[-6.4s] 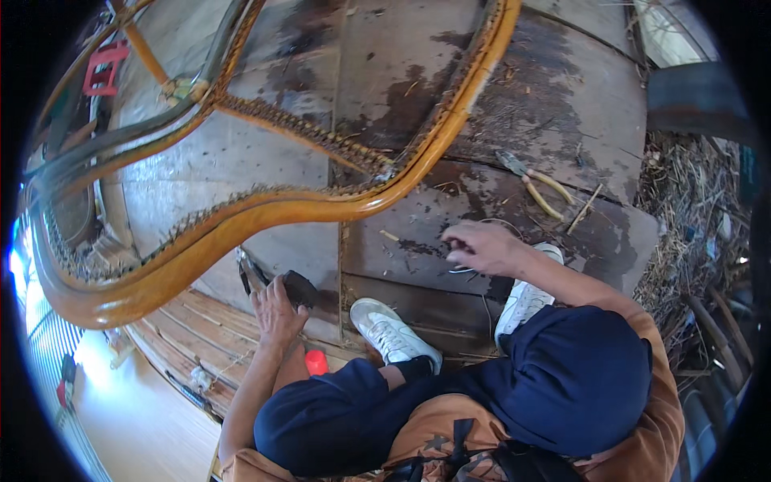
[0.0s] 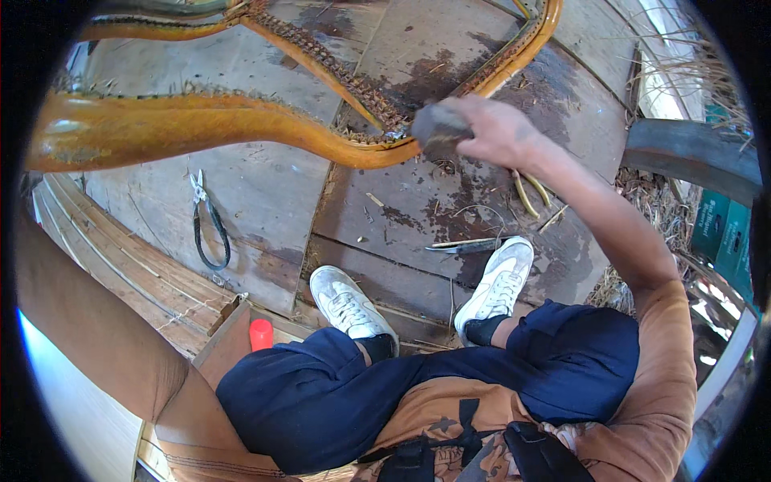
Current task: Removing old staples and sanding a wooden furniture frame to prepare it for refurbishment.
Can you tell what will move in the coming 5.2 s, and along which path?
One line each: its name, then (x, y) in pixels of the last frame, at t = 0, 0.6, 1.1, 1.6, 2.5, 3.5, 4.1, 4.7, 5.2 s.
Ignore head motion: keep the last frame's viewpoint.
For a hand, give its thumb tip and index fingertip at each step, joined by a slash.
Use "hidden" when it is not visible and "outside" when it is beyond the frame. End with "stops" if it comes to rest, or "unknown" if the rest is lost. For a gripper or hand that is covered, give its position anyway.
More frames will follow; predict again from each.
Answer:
rattan chair frame: hidden hidden (269, 12) outside outside outside outside outside outside
dark wooden block: (440, 130) (526, 50) (389, 219) (362, 219) stops
yellow-handled cutting pliers: (525, 189) (525, 189) (525, 189) (525, 189) (518, 176) (549, 120) (534, 135) (536, 158) (513, 131)
right hand: (458, 139)/(446, 109) (530, 67)/(535, 45) (407, 238)/(404, 205) (412, 216)/(406, 191) (511, 188)/(528, 164) (532, 120)/(518, 117) (522, 150)/(507, 140) (529, 179)/(513, 165) (504, 150)/(488, 139)

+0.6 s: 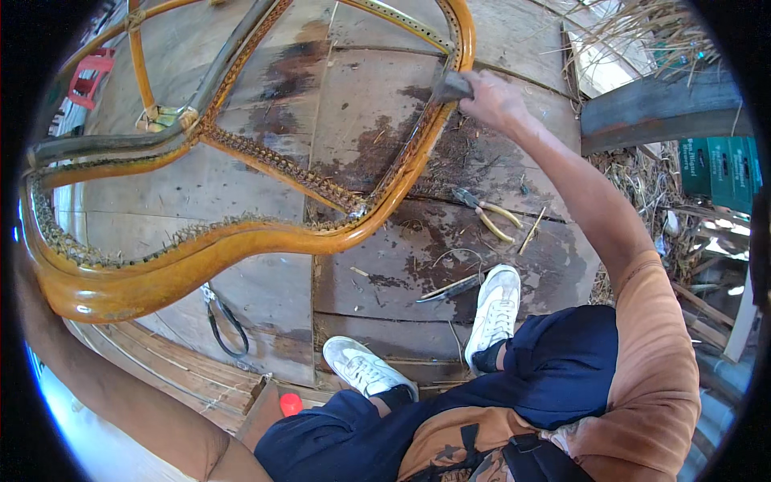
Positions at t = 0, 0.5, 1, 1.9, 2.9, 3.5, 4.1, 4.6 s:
rattan chair frame: hidden (217, 139) (164, 146) (266, 88) (280, 69) (283, 71) (279, 77) (274, 88)
dark wooden block: (454, 87) (375, 285) (351, 292) stops
yellow-handled cutting pliers: (485, 212) (485, 212) (485, 212) (483, 209) (490, 151) (483, 169) (490, 190) (462, 172)
right hand: (462, 102)/(461, 78) (393, 299)/(386, 269) (395, 277)/(385, 255) (481, 222)/(491, 193) (476, 155)/(464, 156) (477, 186)/(462, 181) (489, 212)/(472, 203) (460, 192)/(444, 186)

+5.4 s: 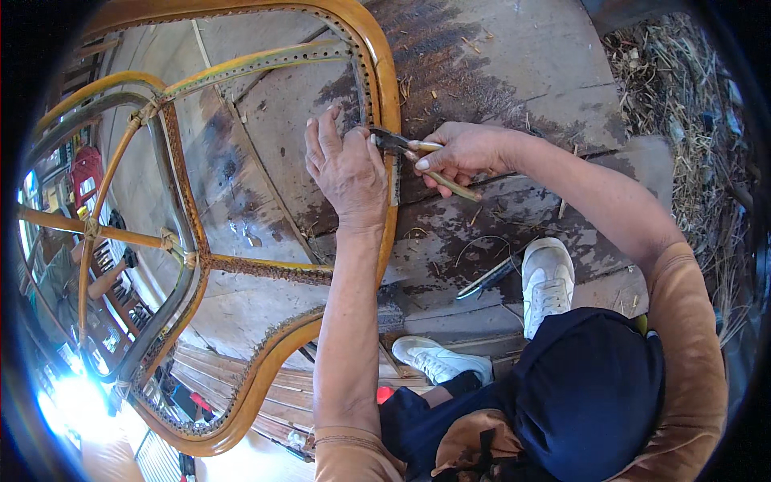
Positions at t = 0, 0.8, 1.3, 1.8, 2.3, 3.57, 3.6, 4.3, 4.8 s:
rattan chair frame: (202, 229) (202, 234) (203, 242) (207, 239) (211, 236) stops
yellow-handled cutting pliers: (420, 157) (440, 189) (430, 176) (422, 170) (420, 170) (441, 179) (437, 181) (422, 181) (422, 181)
left hand: (368, 140)/(363, 135) (388, 193)/(381, 191) (371, 159)/(362, 153) (366, 151)/(362, 144) (368, 150)/(365, 140) (366, 176)/(356, 171) (368, 174)/(355, 168) (373, 161)/(366, 153) (372, 165)/(367, 159)
right hand: (418, 170)/(422, 175) (456, 197)/(458, 191) (444, 198)/(432, 193) (435, 187)/(425, 186) (421, 181)/(421, 190) (454, 202)/(452, 198) (451, 204)/(447, 197) (425, 196)/(422, 198) (421, 197)/(431, 202)

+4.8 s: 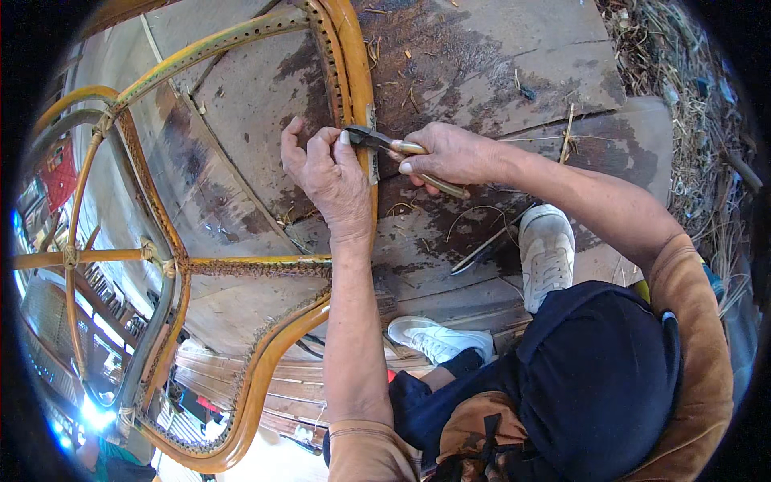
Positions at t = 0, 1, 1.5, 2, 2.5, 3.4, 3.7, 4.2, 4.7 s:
yellow-handled cutting pliers: (401, 152) (396, 151) (399, 159) (408, 167) (404, 167) (401, 156) (402, 158) (401, 158) (442, 195)
left hand: (344, 141)/(337, 134) (344, 144)/(340, 137) (346, 147)/(342, 144) (343, 154)/(338, 149) (349, 152)/(341, 147) (327, 165)/(320, 152) (323, 168)/(320, 154) (322, 166)/(321, 155) (347, 159)/(328, 150)
right hand: (402, 170)/(413, 174) (402, 172)/(409, 162) (407, 179)/(412, 164) (416, 189)/(418, 186) (414, 188)/(406, 186) (408, 179)/(421, 182) (406, 180)/(415, 174) (406, 181)/(411, 168) (455, 208)/(453, 197)

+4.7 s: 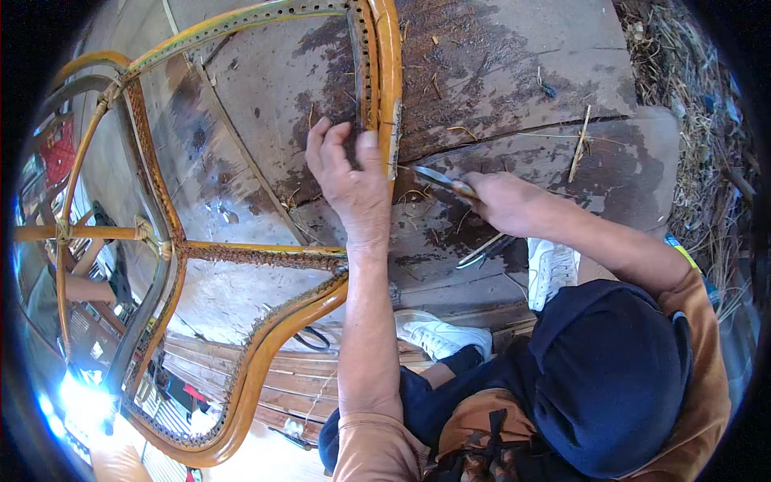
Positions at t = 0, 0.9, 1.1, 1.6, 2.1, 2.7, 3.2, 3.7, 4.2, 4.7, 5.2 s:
yellow-handled cutting pliers: (455, 186) (450, 163) (432, 158) (420, 157) (418, 156) (415, 152) (412, 160) (420, 167) (424, 164) (422, 163) (419, 160)
left hand: (364, 139)/(345, 129) (375, 146)/(354, 117) (366, 144)/(356, 135) (356, 130)/(354, 129) (364, 137)/(360, 133) (363, 138)/(358, 136) (366, 146)/(361, 143) (363, 146)/(358, 143) (365, 146)/(362, 138) stops
right hand: (468, 200)/(466, 188) (470, 187)/(453, 181) (452, 181)/(438, 177) (438, 181)/(421, 177) (418, 176)/(421, 178) (419, 171)/(432, 170) (420, 180)/(430, 169) (426, 191)/(421, 191) (430, 187)/(422, 189) (432, 185)/(430, 190) (421, 180)/(431, 185)

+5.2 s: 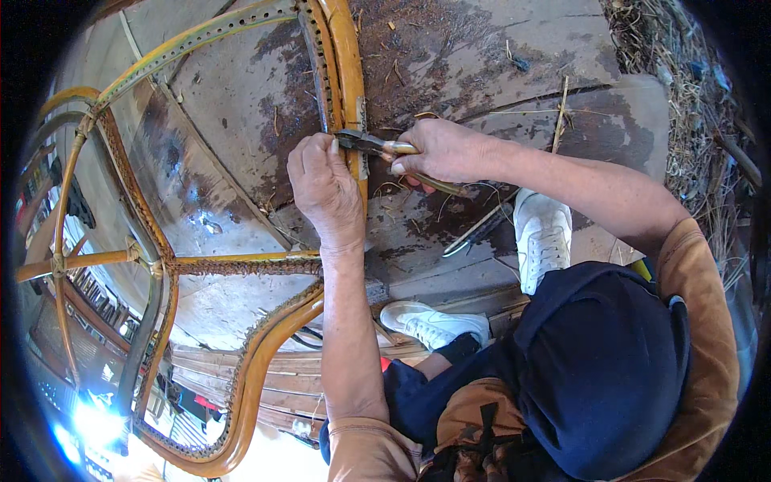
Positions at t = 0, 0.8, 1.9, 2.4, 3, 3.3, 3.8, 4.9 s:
yellow-handled cutting pliers: (390, 151) (463, 176) (400, 156) (388, 156) (390, 148) (404, 164) (393, 169) (389, 161)
left hand: (334, 146)/(329, 138) (345, 152)/(330, 145) (331, 148)/(329, 148) (298, 151)/(299, 146) (310, 147)/(314, 146) (315, 150)/(309, 147) (333, 158)/(327, 152) (335, 154)/(328, 146)
right hand: (393, 172)/(406, 175) (479, 201)/(474, 188) (424, 178)/(410, 174) (398, 178)/(392, 177) (408, 173)/(400, 162) (415, 184)/(404, 180) (410, 194)/(392, 189) (391, 183)/(400, 185)

